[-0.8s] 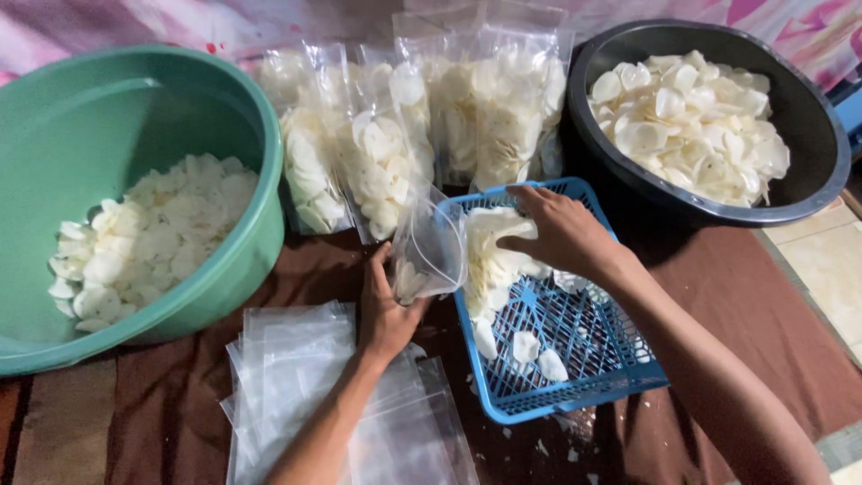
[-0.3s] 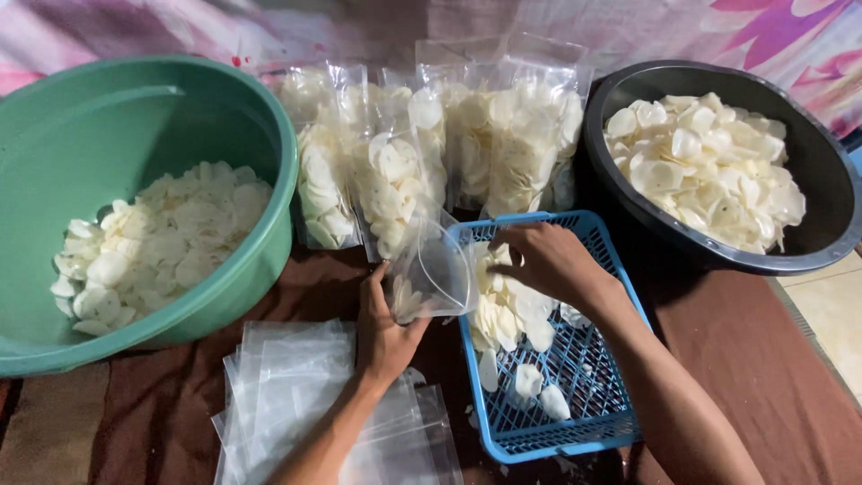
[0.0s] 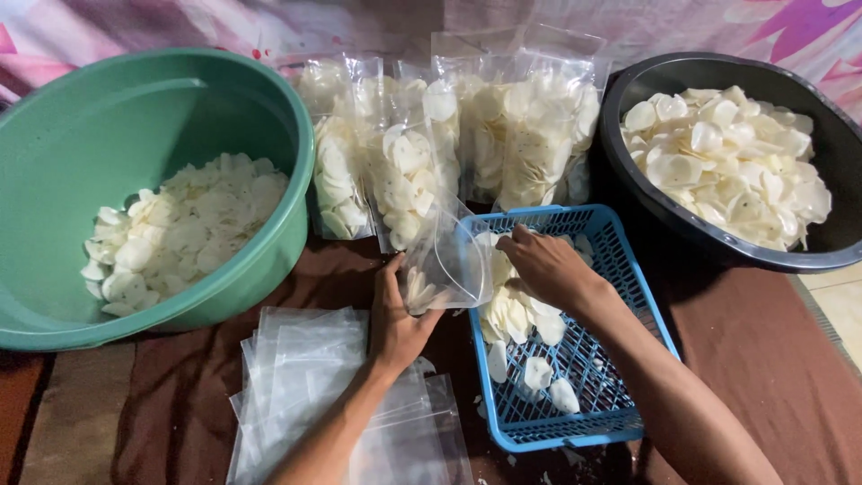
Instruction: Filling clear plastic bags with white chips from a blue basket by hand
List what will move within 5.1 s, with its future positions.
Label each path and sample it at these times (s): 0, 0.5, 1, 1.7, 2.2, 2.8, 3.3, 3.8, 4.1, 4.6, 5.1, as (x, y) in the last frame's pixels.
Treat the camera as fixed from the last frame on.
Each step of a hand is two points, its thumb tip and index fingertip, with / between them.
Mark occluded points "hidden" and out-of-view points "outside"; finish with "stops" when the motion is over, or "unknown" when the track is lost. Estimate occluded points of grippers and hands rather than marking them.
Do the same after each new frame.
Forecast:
right hand: (510, 281)/(505, 248) (522, 247)/(518, 181) (514, 265)/(501, 198) (492, 305)/(483, 260) (517, 230)/(518, 220) (530, 217)/(520, 209) (512, 264)/(521, 271) (519, 228)/(513, 226) (520, 215)/(514, 204) (521, 235)/(512, 224) (501, 280)/(497, 257)

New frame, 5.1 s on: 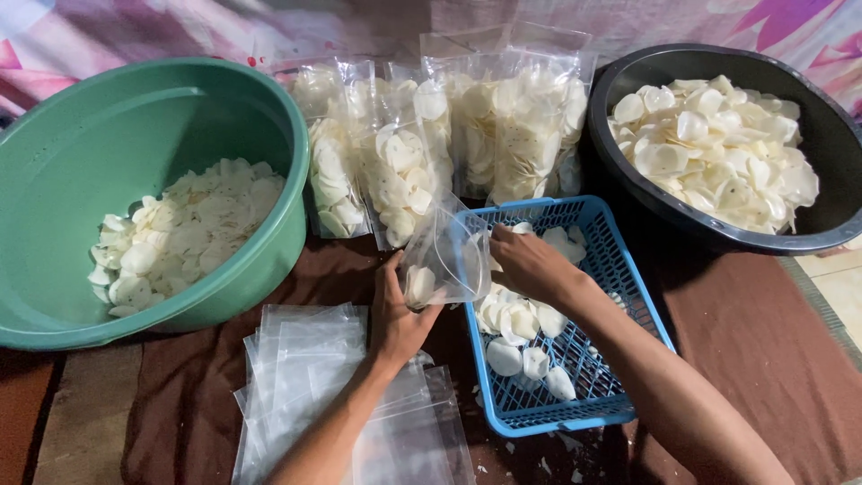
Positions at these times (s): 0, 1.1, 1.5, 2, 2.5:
right hand: (494, 273)/(490, 251) (505, 231)/(517, 229) (514, 268)/(514, 252) (525, 197)/(547, 173) (510, 232)/(493, 212)

